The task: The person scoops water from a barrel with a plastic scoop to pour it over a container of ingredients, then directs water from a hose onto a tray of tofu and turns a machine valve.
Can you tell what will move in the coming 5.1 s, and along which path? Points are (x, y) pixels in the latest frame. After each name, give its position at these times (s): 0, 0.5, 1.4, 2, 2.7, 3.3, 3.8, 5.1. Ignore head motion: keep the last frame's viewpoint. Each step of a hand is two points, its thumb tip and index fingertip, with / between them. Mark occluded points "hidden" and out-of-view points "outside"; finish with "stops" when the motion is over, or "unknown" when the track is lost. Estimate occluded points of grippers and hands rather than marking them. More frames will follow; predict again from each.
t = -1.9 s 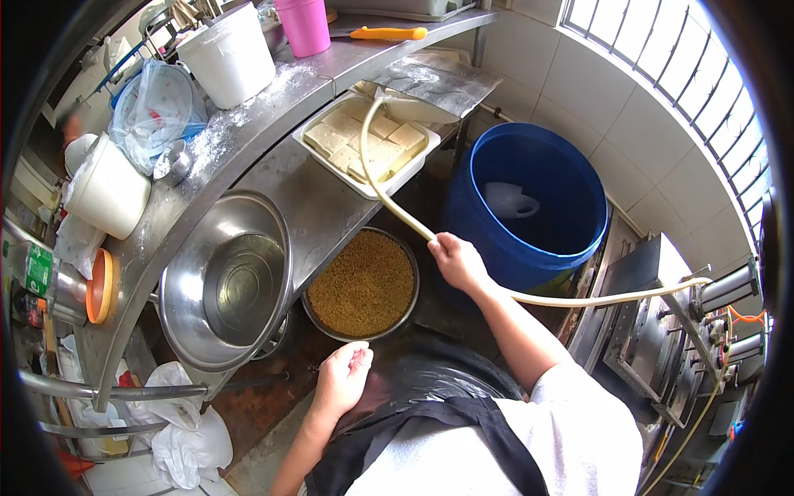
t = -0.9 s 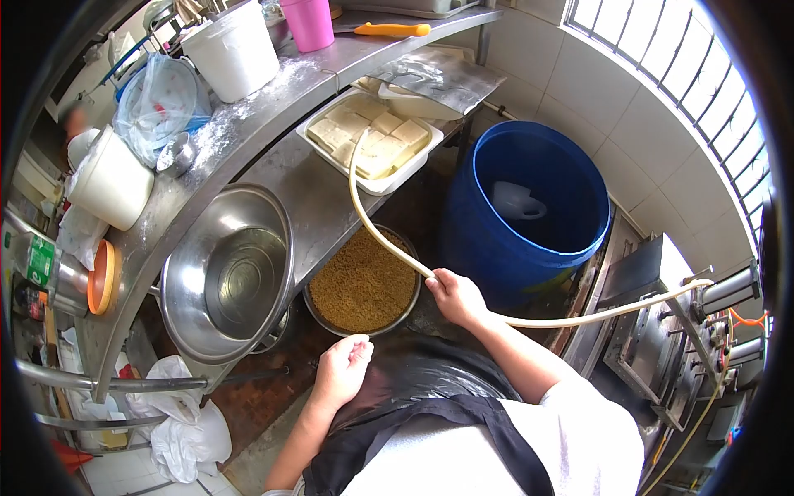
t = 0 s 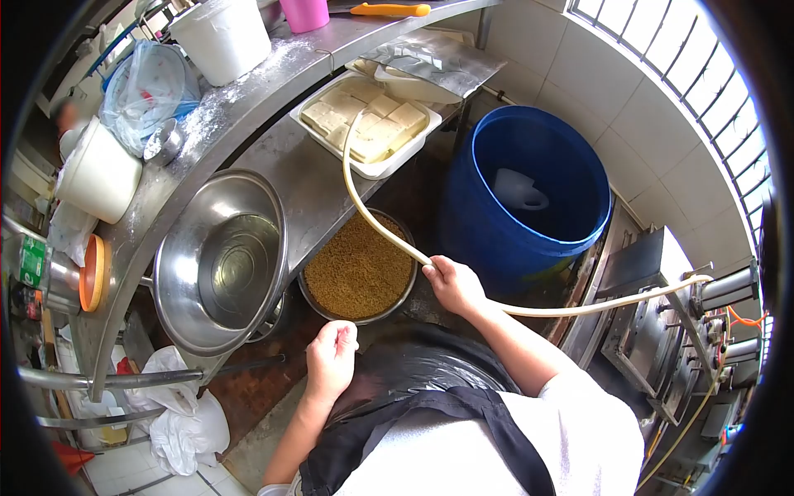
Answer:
cream rubber water hose: (423, 259) (423, 257) (424, 256) (425, 257) (424, 256) (429, 253) (423, 250) (414, 232)
left hand: (352, 328)/(351, 329) (352, 326)/(352, 329) (354, 328)/(352, 329) (354, 328)/(353, 330) (355, 330)/(354, 331) (352, 331)/(350, 336) (313, 343)/(315, 348) (351, 319)/(354, 322)
right hand: (425, 267)/(431, 263) (426, 266)/(432, 262) (427, 265)/(432, 261) (427, 264)/(432, 258) (426, 264)/(431, 258) (430, 263)/(434, 256) (424, 258)/(428, 254) (416, 241)/(423, 233)

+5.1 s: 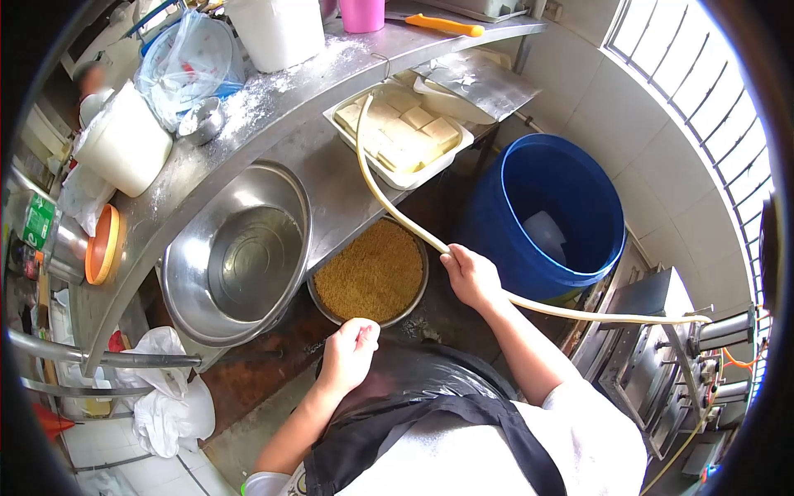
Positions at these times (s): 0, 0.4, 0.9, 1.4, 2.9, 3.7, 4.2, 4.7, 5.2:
cream rubber water hose: (442, 248) (428, 250) (426, 239) (425, 283) (412, 299) (412, 299) (415, 298) (408, 271) (399, 262)
large stainless steel basin: (238, 255) (238, 255) (238, 255) (238, 255) (225, 266) (196, 283) (185, 275) (188, 280) (193, 287)
left hand: (374, 327)/(375, 330) (369, 326)/(369, 330) (370, 334)/(369, 336) (373, 337)/(372, 339) (271, 308)/(259, 309) (256, 281)/(240, 286) (234, 284)/(227, 292) (240, 277)/(227, 290) (235, 285)/(227, 290)
right hand: (444, 257)/(450, 250) (433, 258)/(439, 256) (428, 247)/(433, 244) (426, 293)/(432, 285) (414, 307)/(413, 305) (412, 305)/(412, 304) (415, 305)/(416, 302) (409, 277)/(411, 275) (401, 271)/(407, 270)

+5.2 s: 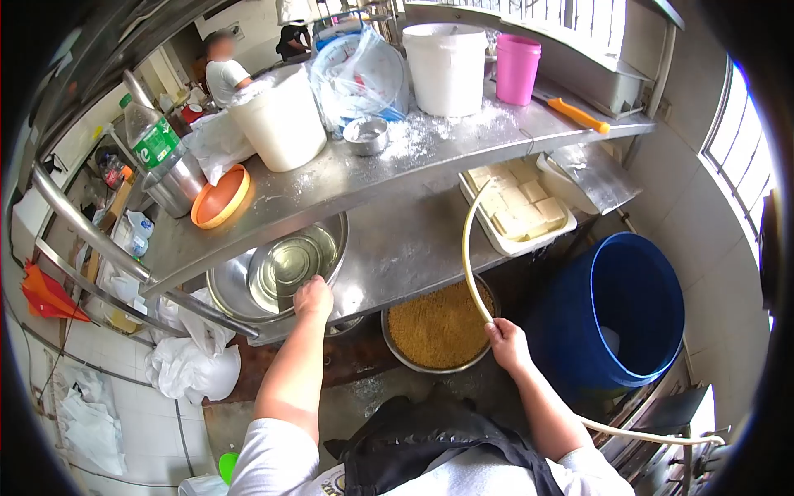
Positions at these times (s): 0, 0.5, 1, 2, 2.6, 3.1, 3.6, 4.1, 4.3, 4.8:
cream rubber water hose: (486, 317) (455, 307) (475, 314) (467, 294) (469, 297) (465, 302) (465, 307) (454, 319) (435, 361) (431, 404)
left hand: (328, 285)/(317, 286) (331, 287)/(320, 286) (331, 287)/(319, 289) (333, 283)/(320, 289) (335, 285)/(320, 290) (333, 286)/(320, 288) (333, 287)/(319, 287) (335, 286)/(320, 288) (338, 281)/(319, 291) (314, 269)/(316, 276)
right hand: (487, 326)/(490, 327) (456, 313)/(458, 316) (474, 320)/(476, 322) (468, 301)/(468, 304) (467, 303)/(468, 308) (465, 309)/(468, 312) (465, 314)/(468, 316) (455, 328)/(459, 326) (443, 371)/(446, 364) (442, 411)/(435, 403)

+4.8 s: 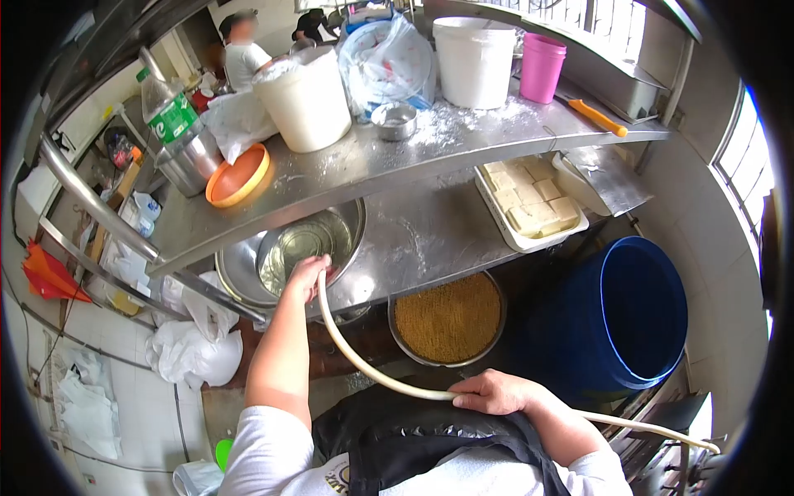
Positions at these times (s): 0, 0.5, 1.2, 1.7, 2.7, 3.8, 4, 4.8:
cream rubber water hose: (444, 396) (449, 393) (517, 299) (519, 299) (514, 311) (518, 314) (522, 314) (520, 301)
left hand: (327, 255)/(329, 263) (318, 260)/(320, 260) (347, 273)/(334, 281) (345, 266)/(334, 273) (337, 274)/(325, 278) stops
right hand: (455, 402)/(448, 395) (459, 398)/(450, 394) (518, 305)/(518, 305) (519, 303)/(519, 303) (514, 317)/(513, 317) (518, 319)/(517, 319) (521, 316)/(520, 315) (520, 304)/(521, 305)

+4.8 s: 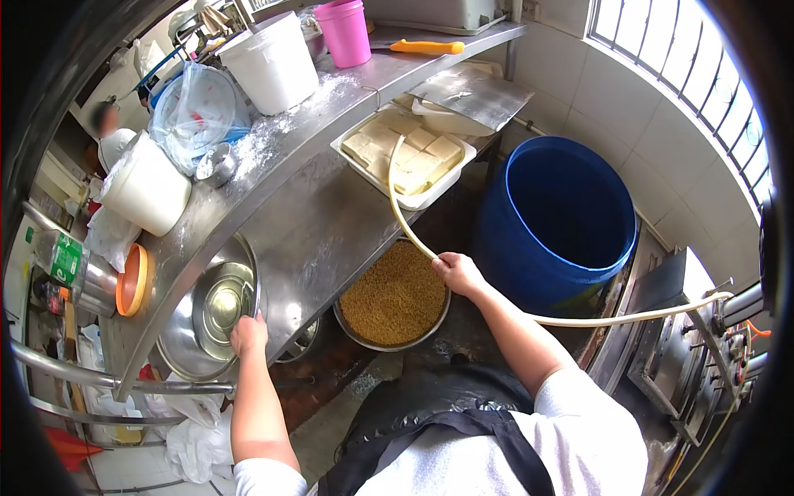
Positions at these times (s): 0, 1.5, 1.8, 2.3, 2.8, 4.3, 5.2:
cream rubber water hose: (433, 258) (434, 261) (433, 261) (433, 263) (435, 263) (432, 343) (441, 372)
right hand: (434, 261)/(437, 261) (434, 266)/(439, 267) (434, 266)/(439, 267) (435, 267)/(439, 267) (436, 267)/(439, 266) (437, 350)/(440, 345) (444, 379)/(453, 378)

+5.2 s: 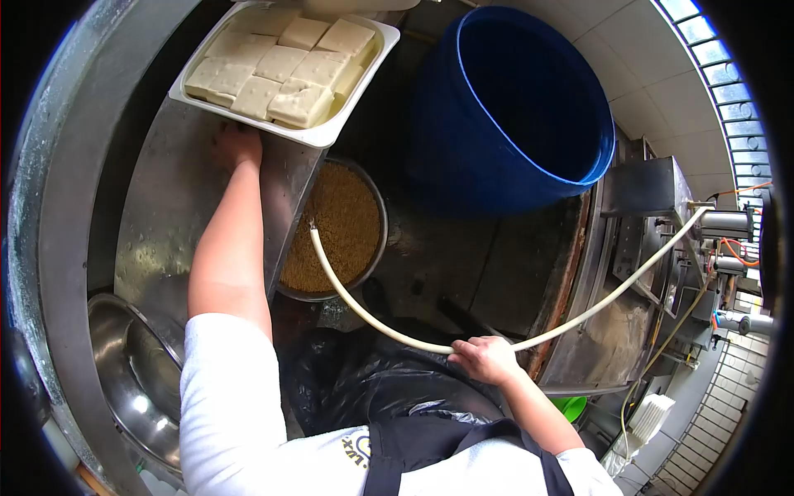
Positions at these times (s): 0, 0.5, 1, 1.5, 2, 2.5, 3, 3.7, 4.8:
cream rubber water hose: (444, 350) (451, 360) (459, 379) (484, 402) (449, 386) (423, 375) (421, 365) (494, 369) (516, 379)
left hand: (245, 120)/(231, 118) (253, 129)/(245, 123) (300, 233)/(275, 207) (339, 338)/(347, 329) (357, 323)/(364, 328) (261, 203)/(240, 189) (249, 120)/(239, 122) (266, 199)/(266, 194) (352, 347)/(361, 337)
right hand: (452, 359)/(460, 351) (457, 368)/(466, 360) (468, 387)/(474, 377) (490, 410)/(495, 398) (460, 409)/(459, 390) (429, 384)/(445, 376) (425, 373)/(442, 369) (432, 388)/(446, 379) (465, 417)/(471, 401)

